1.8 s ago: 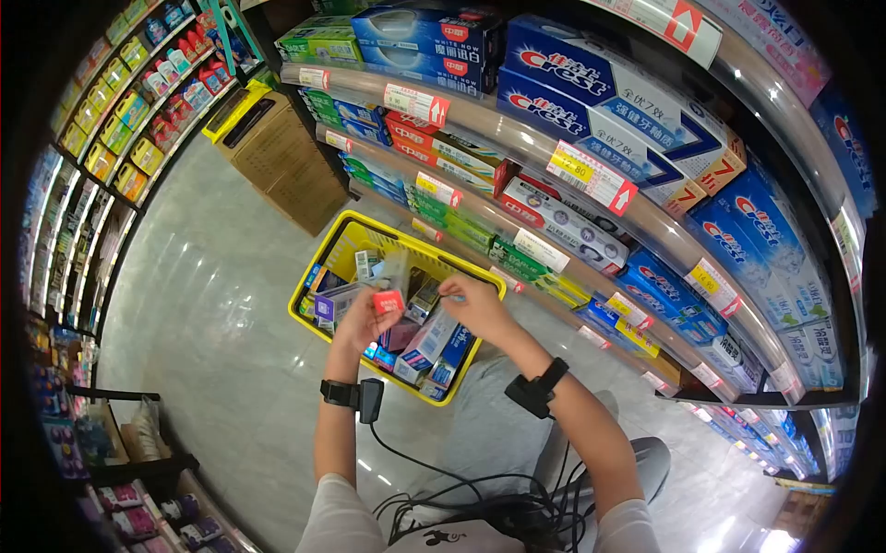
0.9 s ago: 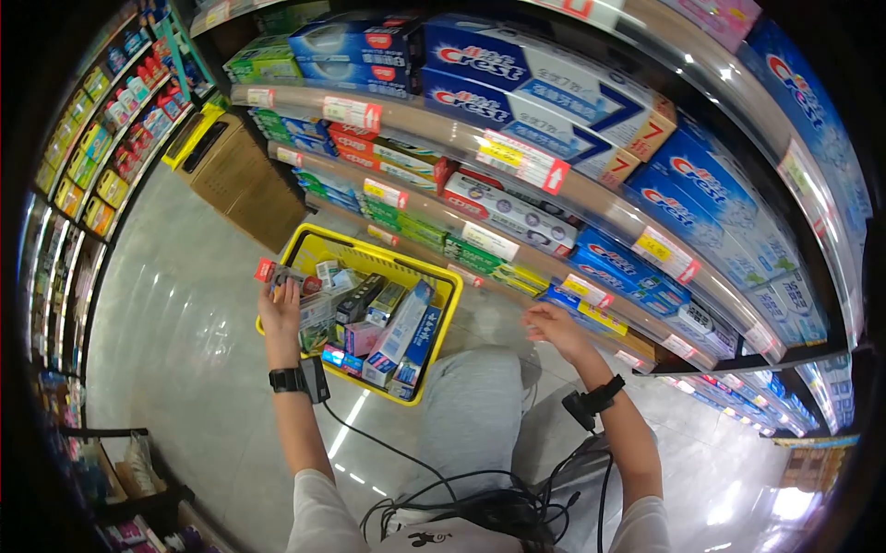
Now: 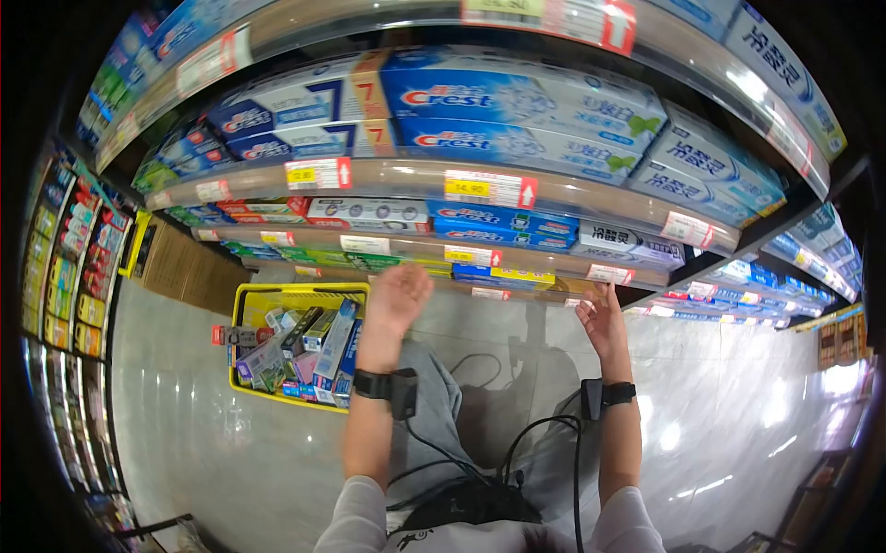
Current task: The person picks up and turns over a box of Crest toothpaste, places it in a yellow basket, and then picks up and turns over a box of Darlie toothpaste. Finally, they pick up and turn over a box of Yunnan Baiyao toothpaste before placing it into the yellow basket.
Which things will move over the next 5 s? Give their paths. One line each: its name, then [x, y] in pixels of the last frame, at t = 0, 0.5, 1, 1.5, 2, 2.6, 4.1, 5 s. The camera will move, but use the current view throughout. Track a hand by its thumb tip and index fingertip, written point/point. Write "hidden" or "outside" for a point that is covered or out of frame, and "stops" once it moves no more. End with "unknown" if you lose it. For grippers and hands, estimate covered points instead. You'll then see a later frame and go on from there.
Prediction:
left hand: [402, 267]/[408, 266] [467, 269]/[474, 269] [456, 262]/[469, 265] [466, 264]/[474, 266] [474, 268]/[481, 270] [491, 271]/[498, 271] [468, 272]/[475, 271] [467, 280]/[458, 272]
right hand: [614, 287]/[597, 286] [624, 306]/[607, 306] [612, 304]/[596, 306] [608, 306]/[593, 309] [606, 315]/[594, 315] [602, 320]/[592, 318] [575, 319]/[575, 316] [544, 301]/[554, 276]

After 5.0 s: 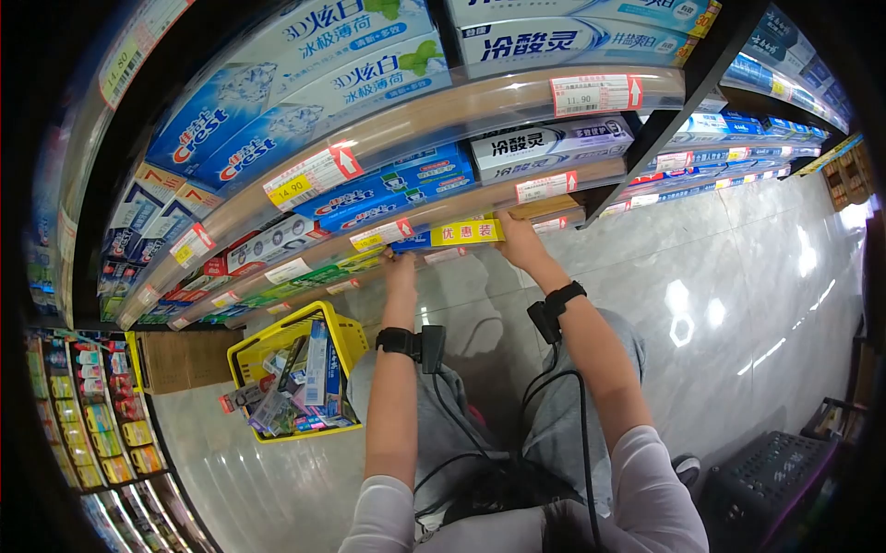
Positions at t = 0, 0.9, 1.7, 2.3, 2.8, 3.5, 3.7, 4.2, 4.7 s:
blue and yellow Crest toothpaste box: [447, 236] [516, 244] [507, 245] [522, 242] [523, 253] [526, 237] [525, 240] [519, 245] [514, 239]
left hand: [408, 254]/[397, 250] [466, 225]/[465, 230] [448, 224]/[450, 231] [459, 229]/[464, 235] [465, 229]/[471, 228] [462, 222]/[469, 231] [467, 223]/[471, 236] [466, 228]/[468, 231] [459, 227]/[451, 224]
right hand: [495, 243]/[494, 212] [576, 205]/[561, 212] [557, 218]/[555, 224] [570, 234]/[567, 220] [576, 227]/[564, 238] [578, 236]/[577, 209] [579, 246]/[573, 212] [584, 212]/[568, 218] [567, 231]/[561, 220]

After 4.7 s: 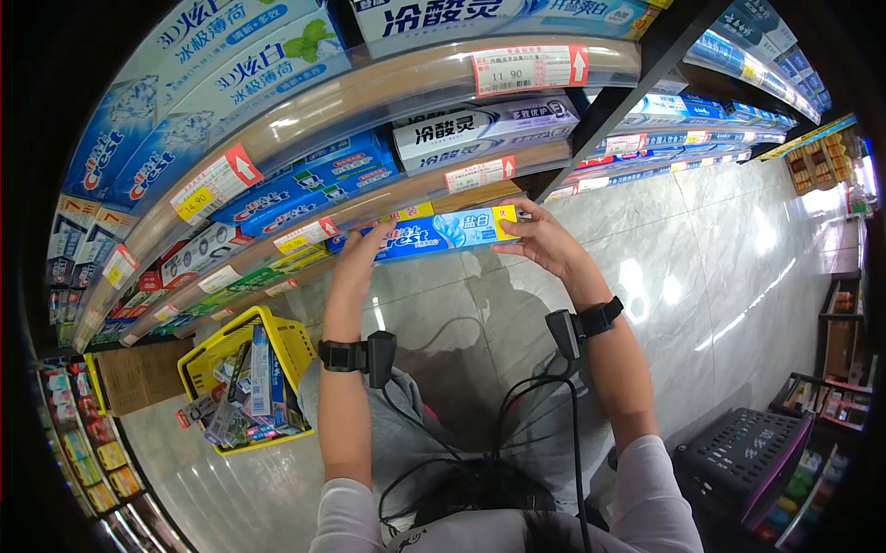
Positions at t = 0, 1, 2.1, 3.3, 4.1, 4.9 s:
blue and yellow Crest toothpaste box: [446, 232] [473, 237] [435, 232] [399, 236] [373, 230] [343, 241]
left hand: [387, 222]/[381, 219] [426, 231]/[430, 252] [376, 227]/[377, 230] [381, 247]/[364, 234] [349, 231]/[337, 225] [235, 233]/[215, 219]
right hand: [505, 222]/[499, 209] [526, 202]/[531, 203] [488, 220]/[499, 211] [455, 227]/[462, 205] [410, 222]/[420, 192] [376, 211]/[386, 146]

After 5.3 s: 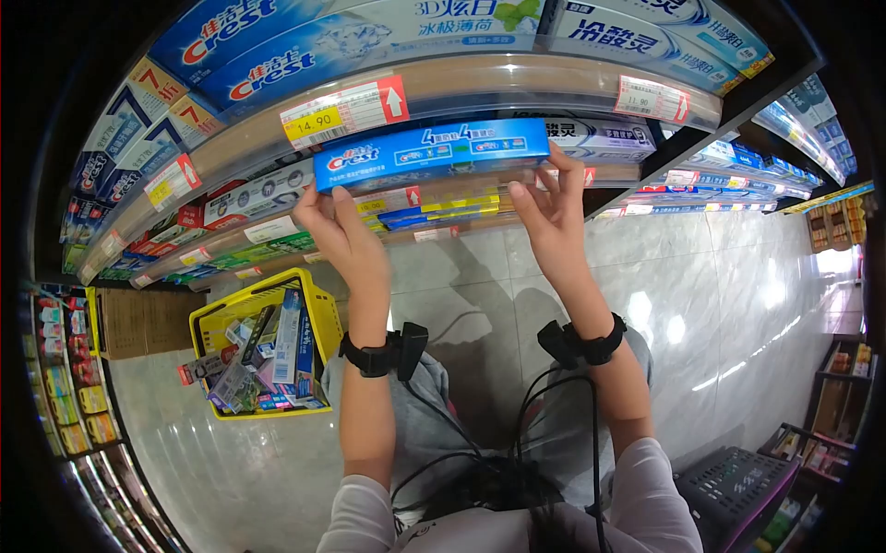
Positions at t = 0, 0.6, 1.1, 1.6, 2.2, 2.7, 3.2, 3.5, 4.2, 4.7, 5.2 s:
blue Crest toothpaste box with green stripe: [431, 153] [511, 196] [542, 207] [528, 213] [540, 222] [553, 222] [543, 198] [526, 191] [485, 187] [525, 189] [531, 183]
left hand: [335, 191]/[323, 181] [441, 189]/[423, 183] [468, 188]/[482, 187] [448, 192]/[453, 194] [482, 191]/[497, 199] [505, 235]/[507, 210] [468, 183]/[483, 170] [451, 177]/[444, 171] [388, 181]/[393, 177] [470, 187]/[428, 173] [471, 191]/[429, 161]
right hand: [516, 186]/[545, 150] [607, 187]/[602, 195] [635, 190]/[627, 186] [636, 192]/[605, 188] [636, 195]/[620, 202] [645, 191]/[630, 201] [631, 187]/[617, 178] [607, 193]/[607, 170] [566, 181]/[576, 153] [601, 186]/[590, 176] [605, 190]/[607, 169]

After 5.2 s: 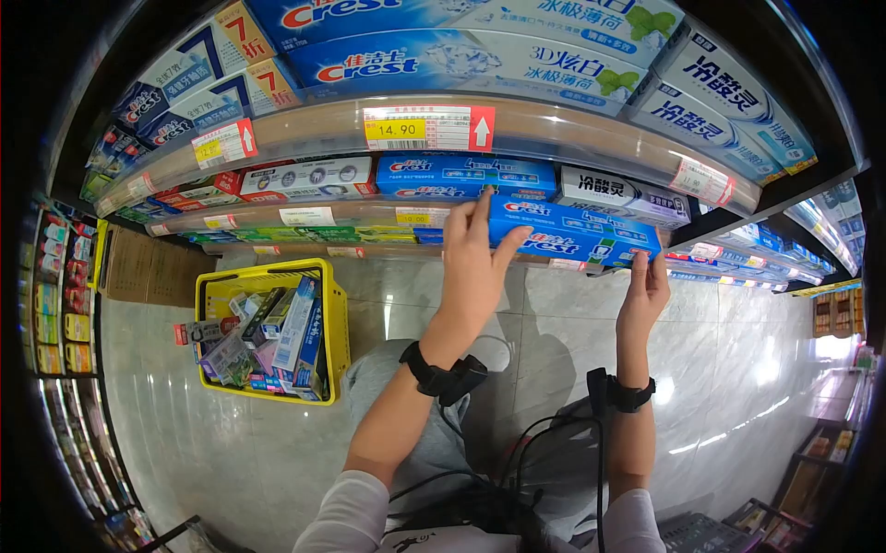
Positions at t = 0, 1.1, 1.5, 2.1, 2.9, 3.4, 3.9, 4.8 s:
blue Crest toothpaste box with green stripe: [573, 232] [488, 172] [455, 171] [425, 167] [426, 174] [478, 182] stops
left hand: [522, 230]/[488, 192] [401, 203]/[377, 180] [399, 200]/[365, 171] [411, 207]/[360, 166] [397, 209]/[359, 175] [412, 218]/[364, 177] [411, 243]/[386, 202] [420, 11]/outside
right hand: [640, 254]/[645, 233] [567, 204]/[590, 179] [545, 198]/[569, 172] [530, 202]/[552, 166] [540, 208]/[551, 166] [555, 226]/[558, 168] [575, 250]/[570, 203] [646, 35]/[688, 2]

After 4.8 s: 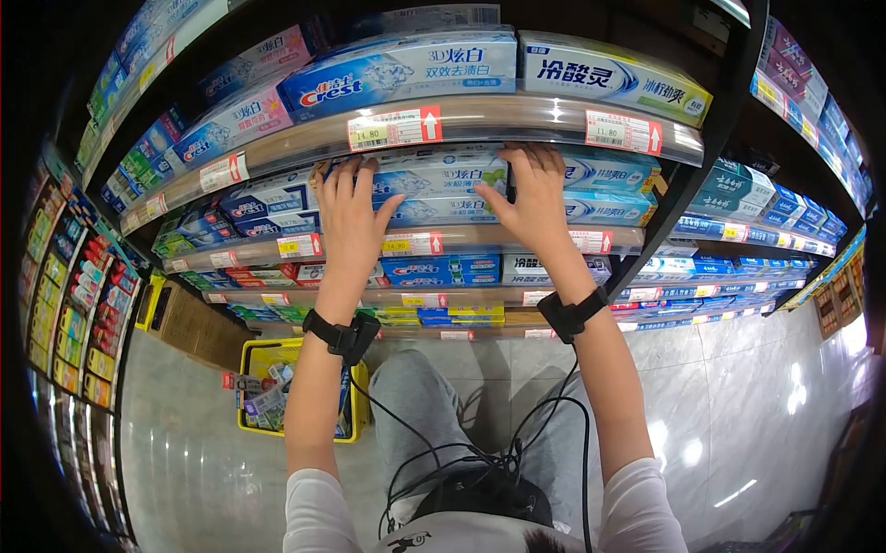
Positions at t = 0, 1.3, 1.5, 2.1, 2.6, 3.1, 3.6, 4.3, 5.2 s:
teal and white Lengsuanling toothpaste box: [588, 171] [584, 170] [584, 169] [597, 205] [589, 235] [592, 235] [589, 247] [565, 253] [563, 257]
left hand: [397, 197]/[373, 161] [405, 198]/[381, 163] [403, 200]/[376, 162] [528, 229]/[553, 192] [524, 249]/[549, 226] [531, 244]/[551, 222] [532, 259]/[518, 215] [498, 226]/[500, 227] [496, 225]/[496, 230]
right hand: [484, 185]/[503, 156] [605, 189]/[619, 146] [607, 189]/[621, 147] [623, 225]/[624, 212] [616, 262]/[620, 240] [638, 264]/[656, 235] [632, 265]/[668, 232] [645, 253]/[635, 248] [647, 255]/[637, 260]

